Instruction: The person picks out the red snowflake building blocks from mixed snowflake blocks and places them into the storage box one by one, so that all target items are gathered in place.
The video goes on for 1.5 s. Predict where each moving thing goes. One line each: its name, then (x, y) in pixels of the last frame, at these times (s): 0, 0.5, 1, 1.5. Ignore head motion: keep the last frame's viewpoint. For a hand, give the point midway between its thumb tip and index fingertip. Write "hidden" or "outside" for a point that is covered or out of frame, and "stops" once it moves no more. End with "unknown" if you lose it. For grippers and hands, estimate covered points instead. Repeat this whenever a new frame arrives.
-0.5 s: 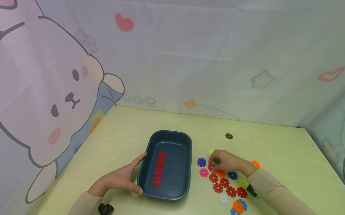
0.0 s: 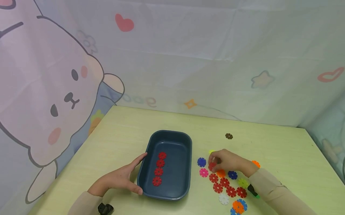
red snowflake block: (212, 166) (212, 164) (206, 149) (186, 141)
right hand: (207, 165) (207, 161) (202, 146) (185, 137)

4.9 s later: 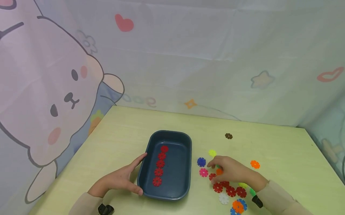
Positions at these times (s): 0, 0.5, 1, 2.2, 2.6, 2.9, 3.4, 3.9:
red snowflake block: (213, 177) (213, 177) (214, 177) (215, 175) (216, 173) (215, 171) (207, 161) hidden
right hand: (205, 170) (206, 173) (207, 174) (208, 173) (208, 172) (207, 171) (200, 160) unknown

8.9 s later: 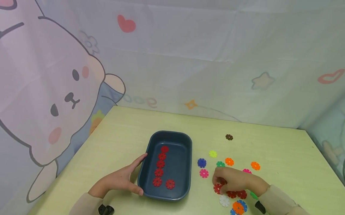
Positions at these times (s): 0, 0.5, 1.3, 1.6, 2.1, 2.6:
red snowflake block: (218, 189) (219, 189) (217, 183) (213, 174) (193, 159) hidden
right hand: (212, 184) (213, 184) (211, 177) (209, 169) (191, 154) unknown

